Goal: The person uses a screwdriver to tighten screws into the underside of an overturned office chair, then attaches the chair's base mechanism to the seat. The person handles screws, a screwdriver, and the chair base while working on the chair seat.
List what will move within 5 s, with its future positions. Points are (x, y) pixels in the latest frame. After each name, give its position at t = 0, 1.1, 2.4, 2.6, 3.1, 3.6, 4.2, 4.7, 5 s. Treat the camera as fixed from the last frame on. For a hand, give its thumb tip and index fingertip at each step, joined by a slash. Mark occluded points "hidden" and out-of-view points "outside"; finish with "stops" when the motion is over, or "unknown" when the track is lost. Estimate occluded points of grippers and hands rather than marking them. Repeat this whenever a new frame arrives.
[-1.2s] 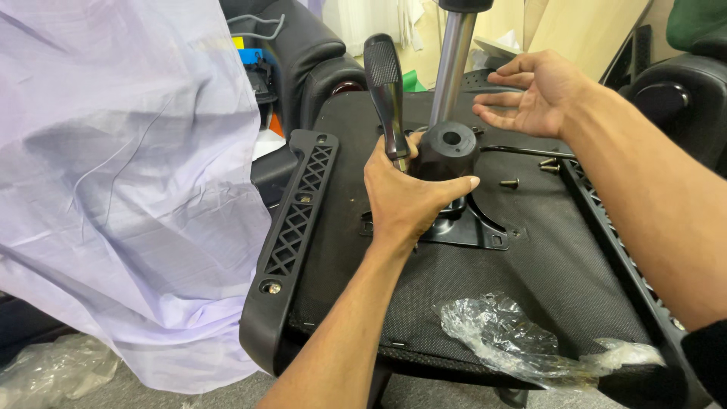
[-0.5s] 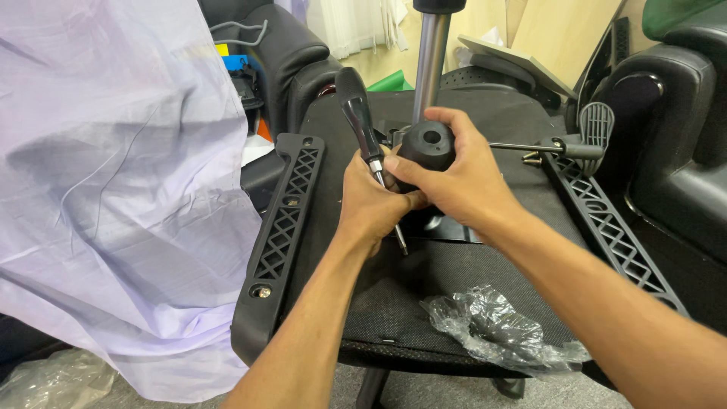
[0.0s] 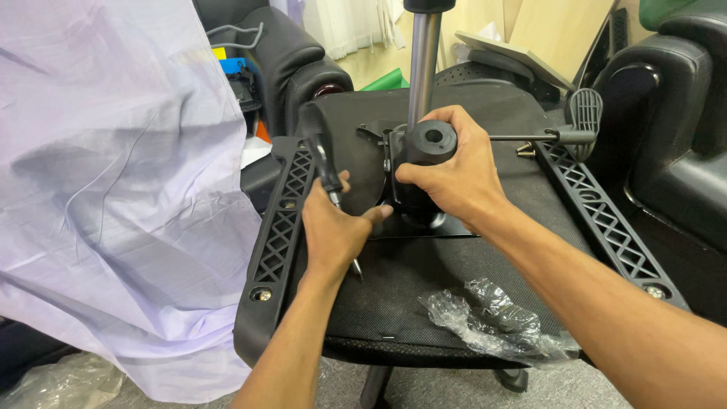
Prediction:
black-handled screwdriver: (326, 176) (385, 119) (358, 124) (357, 124) (356, 128) (350, 130) (325, 165) (338, 166) (340, 167)
chair base mechanism with gas cylinder: (426, 165) (432, 166) (420, 155) (417, 150) (418, 161) (411, 161) (408, 173) (432, 170) (439, 171)
left hand: (384, 211)/(343, 184) (472, 182)/(402, 130) (442, 146)/(391, 132) (438, 145)/(392, 127) (435, 156)/(390, 133) (439, 155)/(394, 135) (344, 154)/(361, 175) (361, 160)/(362, 188) (360, 164)/(359, 194)
right hand: (402, 169)/(421, 132) (487, 174)/(484, 168) (452, 130)/(447, 123) (443, 137)/(430, 130) (434, 147)/(440, 123) (473, 162)/(458, 151) (394, 188)/(413, 144) (415, 172)/(433, 144) (423, 171)/(447, 140)

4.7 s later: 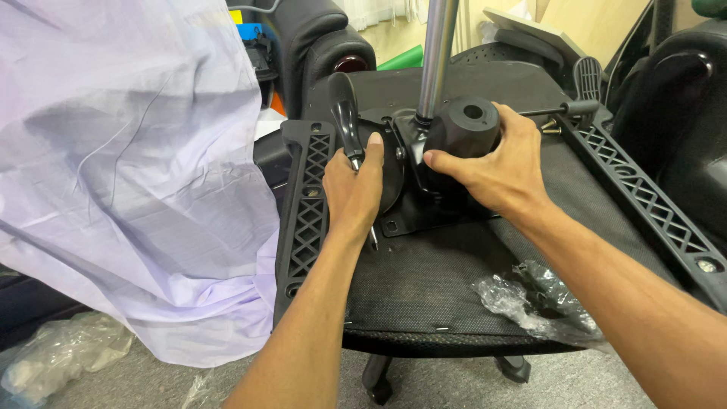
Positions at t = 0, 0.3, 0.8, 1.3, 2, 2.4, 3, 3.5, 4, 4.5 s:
black-handled screwdriver: (351, 142) (352, 143) (345, 142) (413, 118) (405, 115) (408, 91) (398, 74) (378, 100) (361, 151) (363, 146)
chair base mechanism with gas cylinder: (452, 153) (460, 155) (461, 143) (460, 136) (456, 138) (459, 135) (448, 137) (451, 140) (457, 148) (458, 146)
left hand: (376, 137)/(375, 167) (375, 142)/(371, 174) (378, 149)/(370, 162) (464, 184)/(430, 142) (470, 170)/(431, 143) (492, 148)/(431, 103) (469, 141)/(434, 104) (456, 157)/(410, 112) (400, 218)/(368, 175) (388, 201)/(364, 177)
right hand: (433, 154)/(456, 124) (443, 154)/(472, 121) (436, 141)/(470, 113) (448, 158)/(459, 122) (454, 146)/(467, 125) (459, 131)/(483, 84) (439, 131)/(474, 91) (452, 135)/(482, 79) (441, 174)/(470, 134) (440, 173)/(472, 131)

